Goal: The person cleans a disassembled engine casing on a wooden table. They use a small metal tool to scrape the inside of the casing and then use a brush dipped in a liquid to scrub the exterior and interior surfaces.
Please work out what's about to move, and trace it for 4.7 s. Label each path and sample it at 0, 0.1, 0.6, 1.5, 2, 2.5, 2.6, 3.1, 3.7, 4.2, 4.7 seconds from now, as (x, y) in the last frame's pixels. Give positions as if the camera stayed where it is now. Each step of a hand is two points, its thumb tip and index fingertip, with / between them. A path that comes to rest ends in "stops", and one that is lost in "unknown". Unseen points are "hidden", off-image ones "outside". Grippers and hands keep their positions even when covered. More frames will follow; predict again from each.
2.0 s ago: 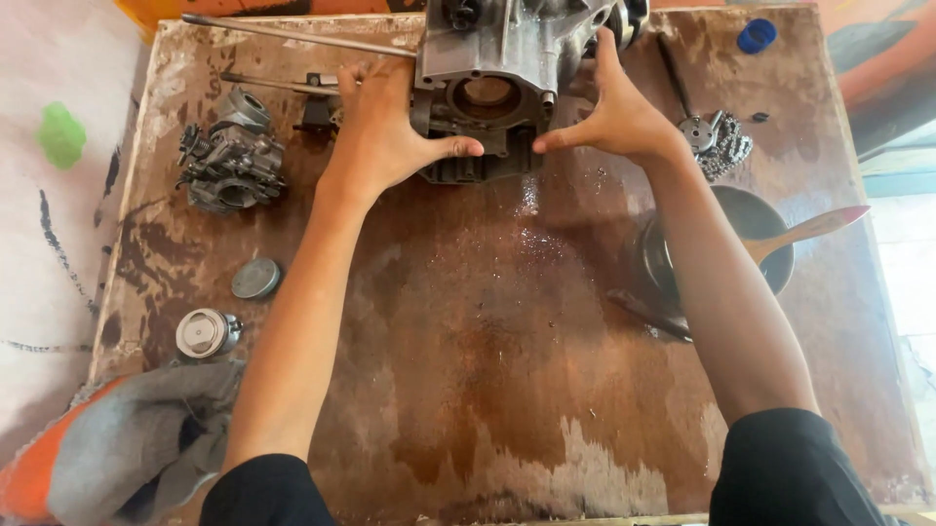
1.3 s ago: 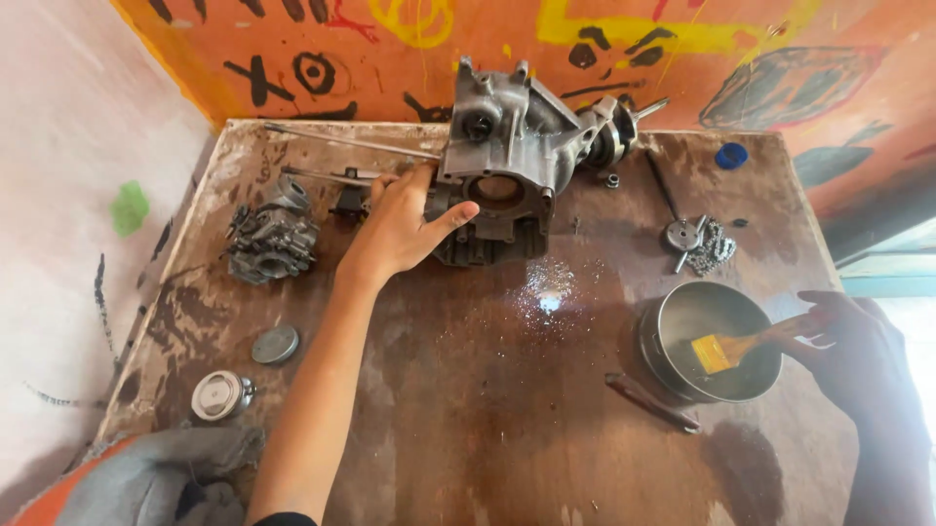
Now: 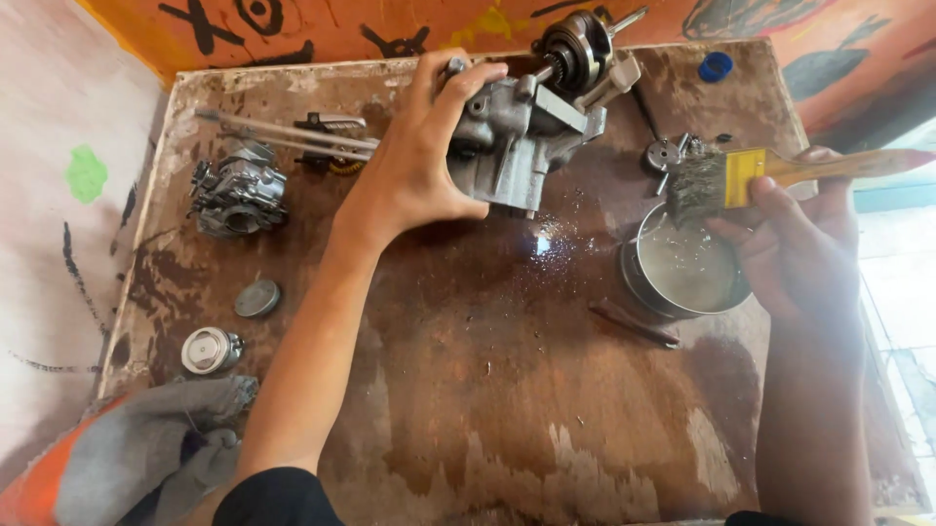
grey metal engine casing with two long studs: (505, 139) (493, 157) (484, 158) (476, 110) (448, 98) (454, 107) (465, 106) (453, 112) (451, 113) (458, 115) (458, 109)
yellow paintbrush with red-tipped handle: (790, 172) (777, 167) (606, 194) (597, 117) (563, 40) (558, 55) (566, 38) (613, 41) (546, 88) (569, 54) (566, 35)
left hand: (487, 215)/(499, 80) (480, 232)/(477, 107) (497, 222)/(460, 104) (495, 164)/(466, 23) (448, 135)/outside (456, 155)/(446, 16) (490, 165)/(465, 22) (482, 160)/(404, 36) (473, 158)/(405, 30) (476, 163)/(410, 28) (477, 158)/(413, 24)
right hand: (775, 188)/(806, 158) (753, 184)/(787, 154) (573, 177)/(600, 154) (560, 103)/(583, 82) (543, 64)/(550, 26) (535, 83)/(541, 46) (545, 70)/(553, 36) (555, 52)/(574, 24) (524, 84)/(533, 63) (547, 60)/(558, 41) (537, 50)/(544, 19)

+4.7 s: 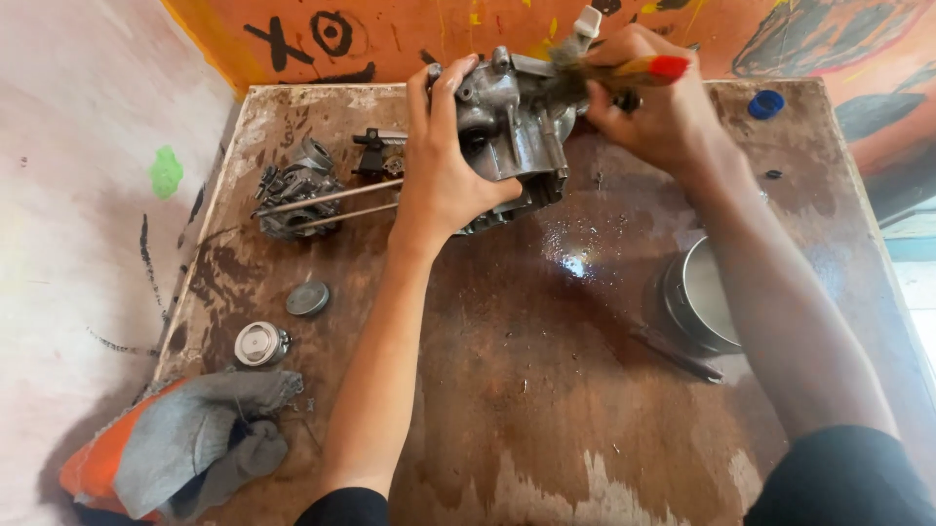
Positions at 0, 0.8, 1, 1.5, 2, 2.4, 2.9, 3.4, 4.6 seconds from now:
yellow paintbrush with red-tipped handle: (617, 75) (616, 61) (591, 59) (574, 50) (582, 28) (578, 35) (587, 44) (587, 48) (579, 162)
left hand: (520, 183)/(470, 59) (517, 177)/(461, 55) (518, 169)/(454, 53) (522, 163)/(457, 51) (523, 166)/(460, 51) (523, 166)/(461, 51) (520, 175)/(466, 49) (521, 174)/(480, 42) (509, 205)/(464, 79)
right hand: (586, 84)/(595, 57) (583, 80)/(597, 52) (557, 100)/(566, 72) (553, 79)/(557, 48) (559, 65)/(567, 34) (544, 66)/(560, 40) (553, 68)/(572, 38) (565, 87)/(577, 60) (543, 166)/(547, 144)

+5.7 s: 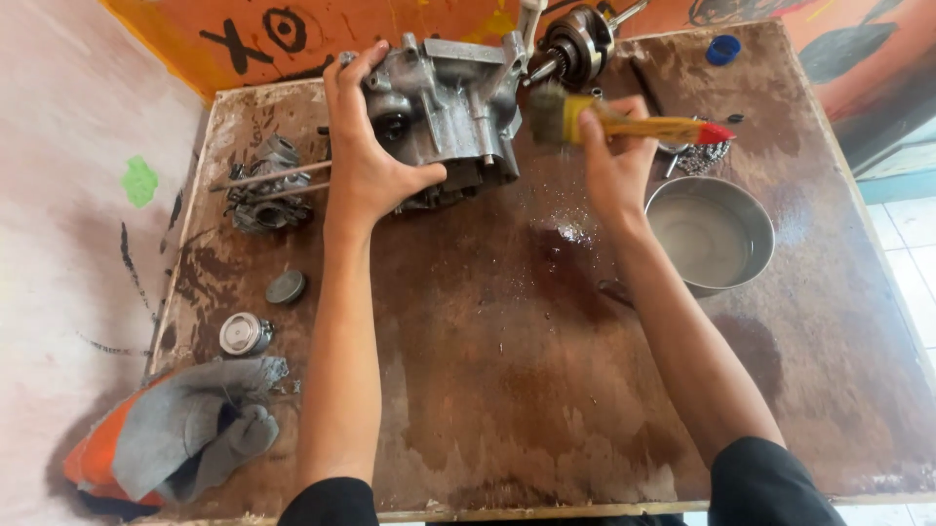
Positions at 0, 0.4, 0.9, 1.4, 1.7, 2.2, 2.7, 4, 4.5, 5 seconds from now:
grey metal engine casing with two long studs: (445, 120) (442, 106) (442, 101) (441, 97) (446, 99) (450, 97) (453, 95) (438, 227) (445, 240) (440, 235)
yellow paintbrush with red-tipped handle: (626, 126) (585, 126) (598, 76) (593, 72) (615, 66) (613, 95) (593, 118) (644, 218) (602, 265) (731, 283)
left hand: (446, 157)/(383, 45) (437, 138)/(379, 38) (435, 140)/(379, 22) (437, 128)/(384, 18) (441, 133)/(388, 23) (443, 130)/(388, 23) (449, 139)/(394, 24) (458, 294)/(411, 258) (418, 303)/(434, 310) (434, 352)/(400, 317)
right hand: (577, 117)/(592, 117) (555, 116)/(555, 100) (551, 83)/(550, 78) (547, 79)/(548, 74) (556, 85)/(555, 78) (565, 88)/(564, 77) (544, 103)/(544, 97) (562, 241)/(556, 199) (541, 292)/(547, 243) (667, 280)/(664, 262)

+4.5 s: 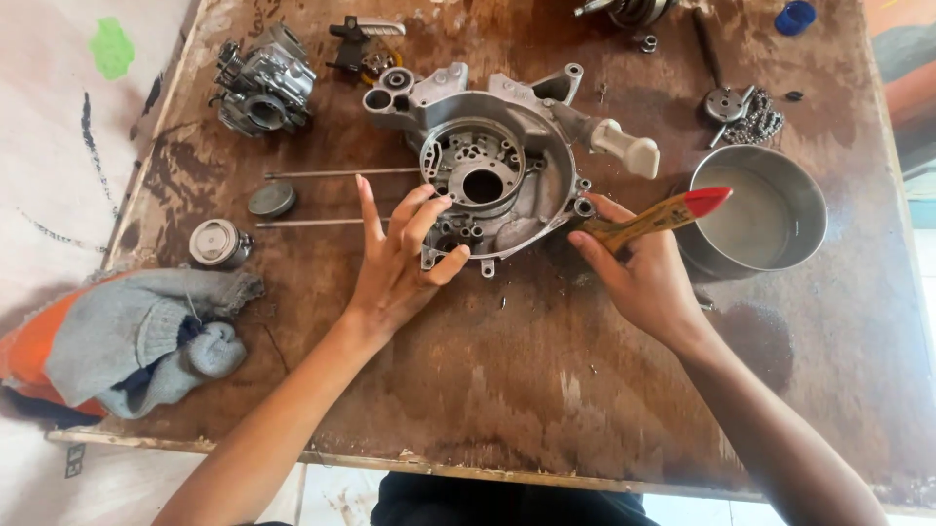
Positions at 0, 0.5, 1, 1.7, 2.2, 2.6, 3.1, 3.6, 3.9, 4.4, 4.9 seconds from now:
grey metal engine casing with two long studs: (486, 172) (482, 166) (499, 162) (504, 161) (495, 168) (486, 165) (485, 161) (488, 161) (525, 178) (536, 178) (542, 192)
yellow paintbrush with red-tipped handle: (643, 224) (775, 258) (860, 196) (854, 204) (832, 210) (694, 164) (530, 110) (531, 128) (566, 110) (587, 124) (545, 201)
left hand: (441, 237)/(465, 241) (452, 288)/(428, 244) (426, 265)/(403, 140) (442, 240)/(416, 156) (436, 254)/(412, 195) (437, 252)/(411, 203) (448, 276)/(414, 202) (454, 274)/(423, 209) (521, 304)/(468, 241) (483, 278)/(433, 209) (479, 274)/(441, 210)
right hand: (575, 242)/(588, 194) (708, 248)/(706, 230) (813, 190)/(823, 192) (813, 200)/(816, 202) (837, 215)/(847, 208) unknown

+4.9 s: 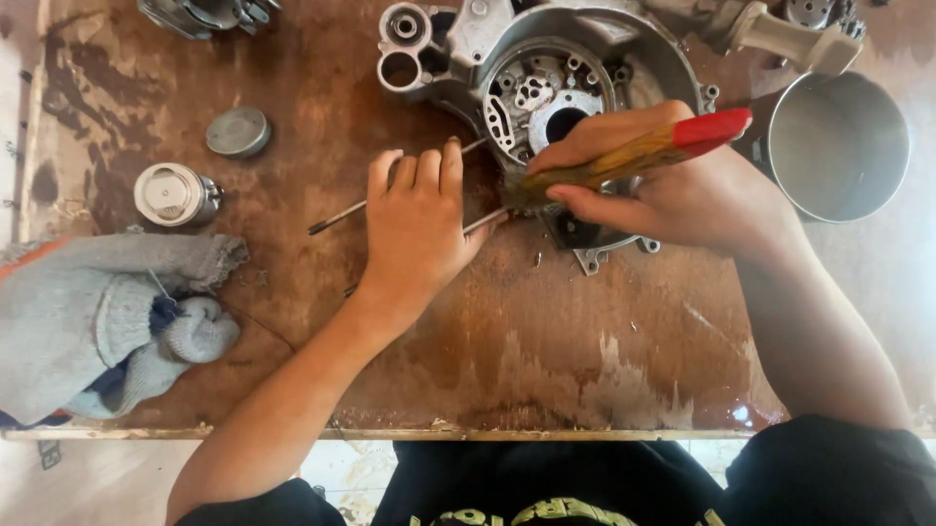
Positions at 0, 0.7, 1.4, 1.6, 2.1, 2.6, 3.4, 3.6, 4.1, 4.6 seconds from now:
grey metal engine casing with two long studs: (576, 123) (581, 122) (575, 120) (572, 122) (574, 126) (570, 117) (575, 87) (569, 84) stops
yellow paintbrush with red-tipped handle: (622, 161) (662, 147) (679, 165) (765, 116) (719, 109) (714, 109) outside (589, 7) outside (610, 31)
left hand: (491, 222)/(446, 143) (490, 209)/(448, 139) (488, 208)/(452, 137) (489, 207)/(454, 136) (489, 209)/(454, 139) (485, 205)/(445, 139) (448, 92)/outside (450, 78)/outside (429, 42)/outside (430, 37)/outside
right hand: (559, 199)/(543, 166) (588, 193)/(567, 164) (625, 203)/(607, 179) (678, 142)/(673, 116) (659, 191)/(681, 150) (646, 191)/(665, 137) (535, 42)/outside (540, 86)/(546, 42) (540, 61)/(558, 3) (536, 63)/(570, 26)

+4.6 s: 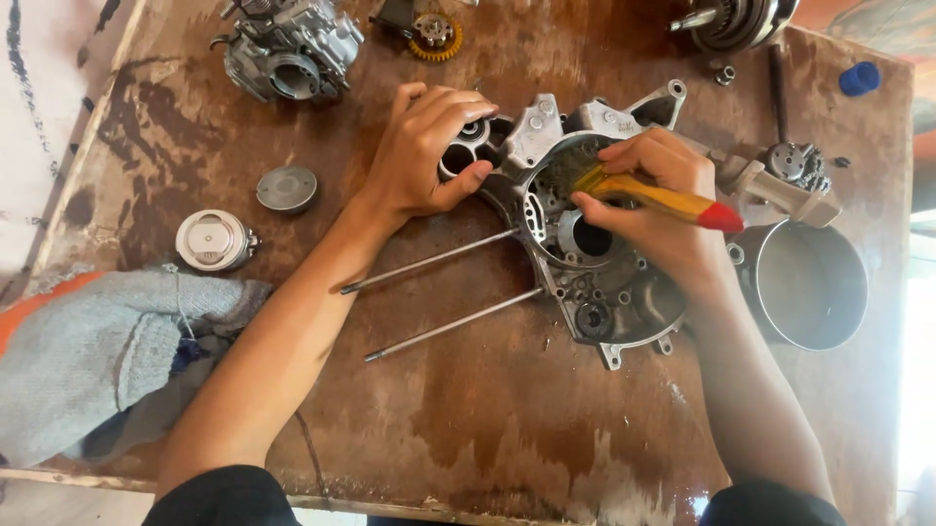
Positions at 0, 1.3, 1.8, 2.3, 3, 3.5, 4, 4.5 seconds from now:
yellow paintbrush with red-tipped handle: (643, 193) (756, 130) (703, 79) (679, 63) (627, 36) (601, 25) (503, 97) (482, 149)
left hand: (492, 167)/(487, 111) (494, 163)/(489, 111) (492, 167)/(488, 114) (489, 162)/(483, 110) (500, 186)/(460, 114) (506, 194)/(457, 123) (501, 194)/(448, 122) (494, 183)/(445, 123)
right hand: (577, 203)/(610, 181) (668, 91)/(695, 82) (631, 75)/(643, 73) (621, 74)/(638, 86) (558, 68)/(561, 64) (548, 41)/(556, 31) (455, 155)/(454, 132) (445, 166)/(442, 141)

